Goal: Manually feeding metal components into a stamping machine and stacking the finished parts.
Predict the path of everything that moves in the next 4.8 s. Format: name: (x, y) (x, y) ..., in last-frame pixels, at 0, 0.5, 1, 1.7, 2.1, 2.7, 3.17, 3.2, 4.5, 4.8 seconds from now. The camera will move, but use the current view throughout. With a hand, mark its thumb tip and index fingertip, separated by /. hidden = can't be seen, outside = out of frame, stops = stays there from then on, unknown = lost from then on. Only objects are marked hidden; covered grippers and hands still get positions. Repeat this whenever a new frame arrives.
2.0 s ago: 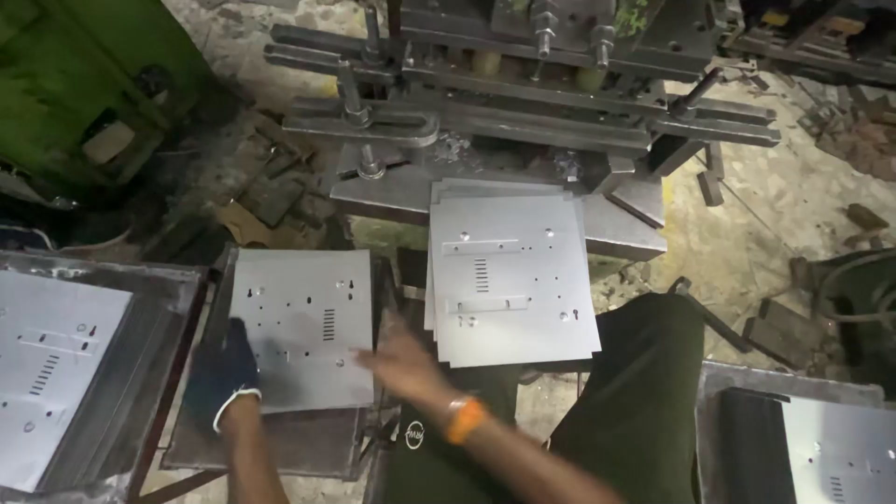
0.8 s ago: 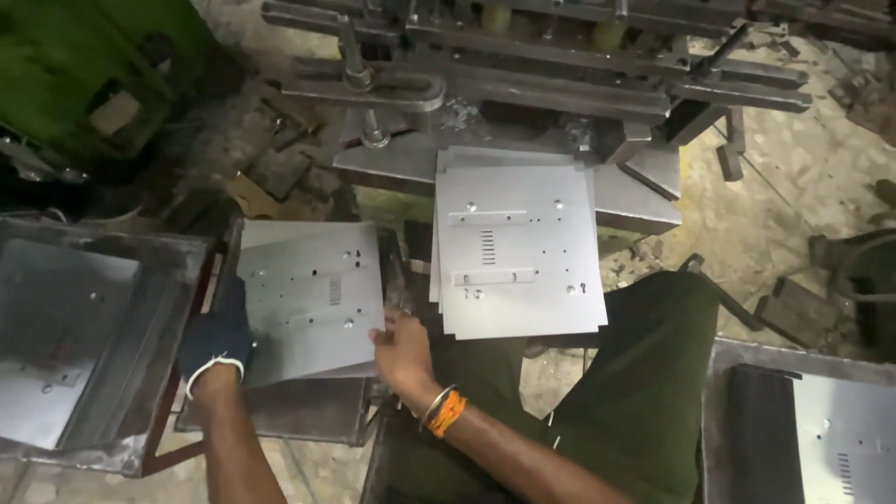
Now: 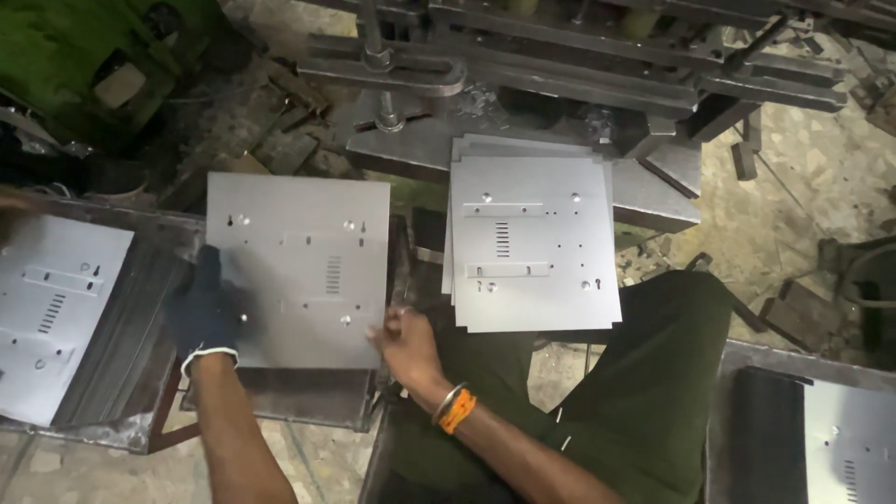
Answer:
perforated silver metal plate: (297, 272) (327, 289) (320, 291) (328, 282) (318, 284) (321, 293) (319, 297) (320, 298) (563, 146) (549, 146)
left hand: (215, 250)/(231, 280) (253, 281)/(251, 305) (253, 324)/(246, 276) (222, 240)/(233, 251) (229, 227)/(226, 256) (221, 230)/(224, 262) (219, 218)/(230, 260) (219, 218)/(233, 263) (516, 142)/(517, 138) (501, 126)/(504, 127)
right hand: (369, 339)/(380, 331) (363, 327)/(369, 318) (356, 326)/(363, 300) (390, 292)/(390, 298) (376, 293)/(373, 296) (374, 291)/(375, 294) (375, 299)/(378, 304) (375, 299)/(378, 304) (659, 148)/(649, 140) (639, 141)/(631, 141)

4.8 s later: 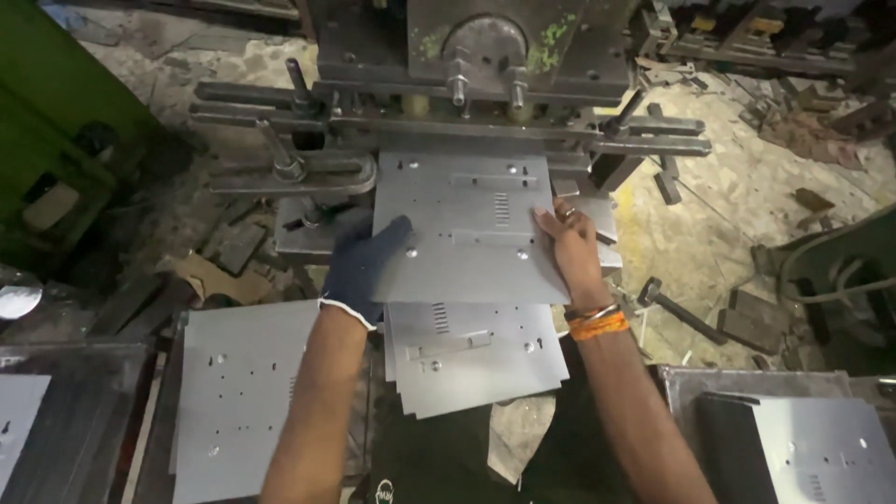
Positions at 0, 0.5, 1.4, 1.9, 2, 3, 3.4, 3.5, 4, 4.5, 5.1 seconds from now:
perforated silver metal plate: (468, 221) (463, 221) (469, 280) (461, 229) (458, 227) (443, 341) stops
perforated silver metal plate: (255, 396) (255, 396) (255, 396) (255, 396) (255, 396) (255, 396) (258, 400) (255, 401) (302, 374) (471, 228) (461, 227)
left hand: (403, 225)/(409, 222) (397, 228)/(401, 214) (425, 285)/(434, 265) (405, 206)/(410, 193) (400, 204)/(412, 193) (295, 289)/(315, 280) (208, 411)/(177, 435) (208, 411)/(177, 435) (230, 382)/(226, 388) (408, 222)/(416, 222) (393, 211)/(397, 199)
right hand: (540, 212)/(535, 210) (523, 212)/(531, 206) (552, 259)/(574, 230) (542, 218)/(536, 221) (541, 213)/(541, 217) (534, 257)/(540, 240) (309, 424)/(315, 407) (302, 438)/(312, 423) (379, 392)/(388, 364) (545, 216)/(539, 212) (513, 217)/(536, 195)

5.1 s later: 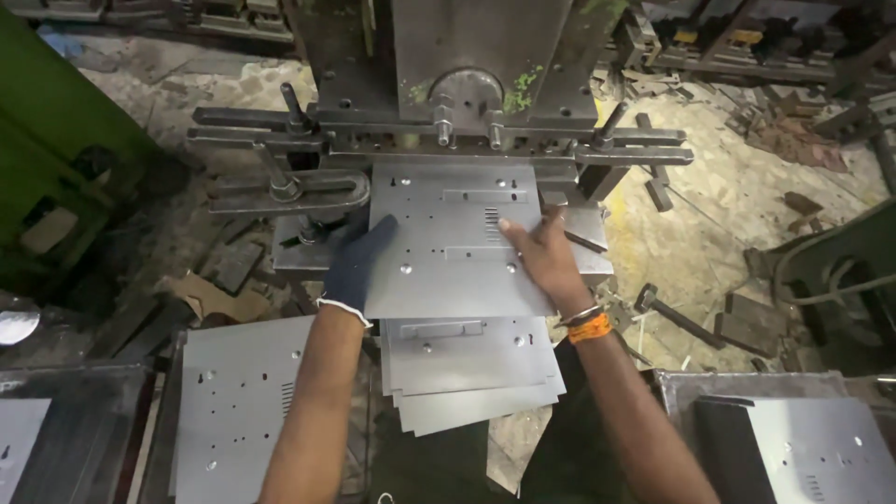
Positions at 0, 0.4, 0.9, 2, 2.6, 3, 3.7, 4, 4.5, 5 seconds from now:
perforated silver metal plate: (456, 235) (454, 350) (470, 254) (452, 333) stops
perforated silver metal plate: (251, 409) (251, 409) (251, 409) (251, 409) (245, 415) (289, 409) (459, 233) (459, 229) (458, 231) (445, 369)
left hand: (390, 223)/(393, 211) (417, 308)/(428, 290) (412, 257)/(422, 240) (259, 346)/(229, 342) (191, 436)/(188, 465) (239, 425)/(233, 437) (401, 223)/(399, 214) (395, 217)/(397, 208) (392, 216)/(395, 206) (393, 314)/(420, 294)
right hand: (506, 223)/(527, 201) (450, 301)/(436, 233) (546, 241)/(537, 227) (389, 362)/(370, 344) (270, 468)/(295, 422) (376, 449)/(380, 410) (531, 228)/(529, 236) (528, 227)/(530, 236) (519, 222)/(537, 218) (442, 298)/(434, 236)

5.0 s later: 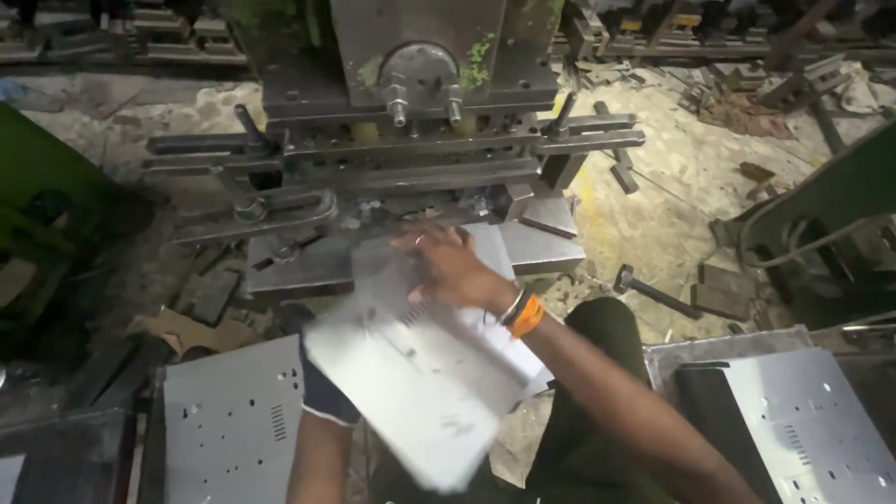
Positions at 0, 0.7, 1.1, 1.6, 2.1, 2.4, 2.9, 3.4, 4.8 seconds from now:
perforated silver metal plate: (420, 367) (428, 229) (414, 231) (414, 229) (418, 314) stops
perforated silver metal plate: (238, 430) (238, 430) (238, 430) (238, 430) (238, 430) (241, 435) (235, 429) (425, 253) (439, 309)
left hand: (365, 321)/(390, 300) (363, 222)/(375, 213) (352, 220)/(354, 203) (347, 218)/(350, 202) (204, 384)/(202, 377) (180, 459)/(169, 498) (179, 486)/(174, 463) (364, 270)/(370, 261) (402, 336)/(409, 302)
right hand: (411, 300)/(396, 241) (495, 217)/(492, 213) (486, 216)/(490, 217) (484, 218)/(479, 209) (357, 364)/(339, 346) (286, 467)/(290, 457) (285, 461)/(294, 431) (497, 251)/(500, 246) (466, 293)/(486, 242)

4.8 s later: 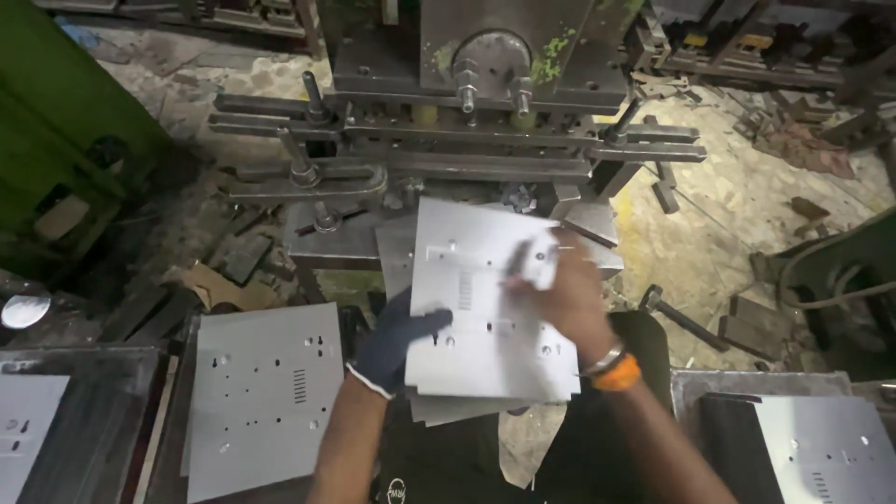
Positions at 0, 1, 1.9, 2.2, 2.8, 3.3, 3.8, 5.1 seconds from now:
perforated silver metal plate: (490, 298) (476, 218) (468, 311) stops
perforated silver metal plate: (265, 396) (265, 396) (261, 401) (264, 384) (355, 361) (475, 219) stops
left hand: (446, 319)/(455, 285) (408, 209)/(414, 210) (221, 373)/(194, 374) (199, 405)/(197, 428) (291, 381)/(292, 362) (410, 199)/(413, 195) (404, 203)/(407, 193) (413, 209)/(415, 202)
right hand: (512, 286)/(540, 238) (543, 220)/(540, 219) (327, 413)/(326, 373) (295, 432)/(311, 414) (447, 403)/(450, 353) (544, 208)/(546, 220) (526, 207)/(538, 209) (539, 195)/(548, 213)

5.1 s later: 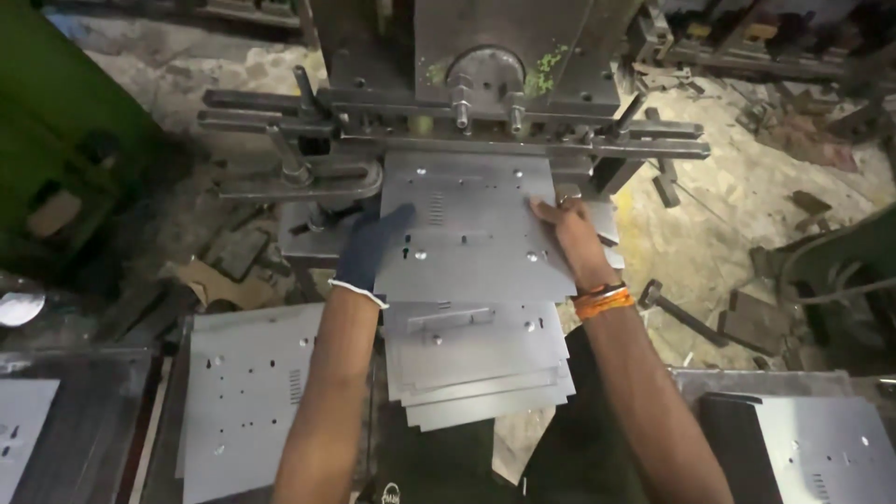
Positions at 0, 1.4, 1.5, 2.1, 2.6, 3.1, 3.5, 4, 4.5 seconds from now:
perforated silver metal plate: (472, 224) (462, 294) stops
left hand: (409, 214)/(411, 206) (205, 435)/(191, 409) (202, 436)/(188, 403) (172, 404)/(165, 439) (179, 404)/(162, 446) (217, 392)/(203, 417) (188, 417)/(179, 438) (195, 403)/(174, 422) (181, 404)/(172, 421)
right hand: (536, 199)/(545, 217) (315, 426)/(323, 414) (310, 422)/(315, 408) (325, 426)/(333, 420) (331, 432)/(338, 425) (330, 432)/(340, 425) (334, 427)/(346, 416) (336, 424)/(349, 416) (338, 422)/(353, 412)

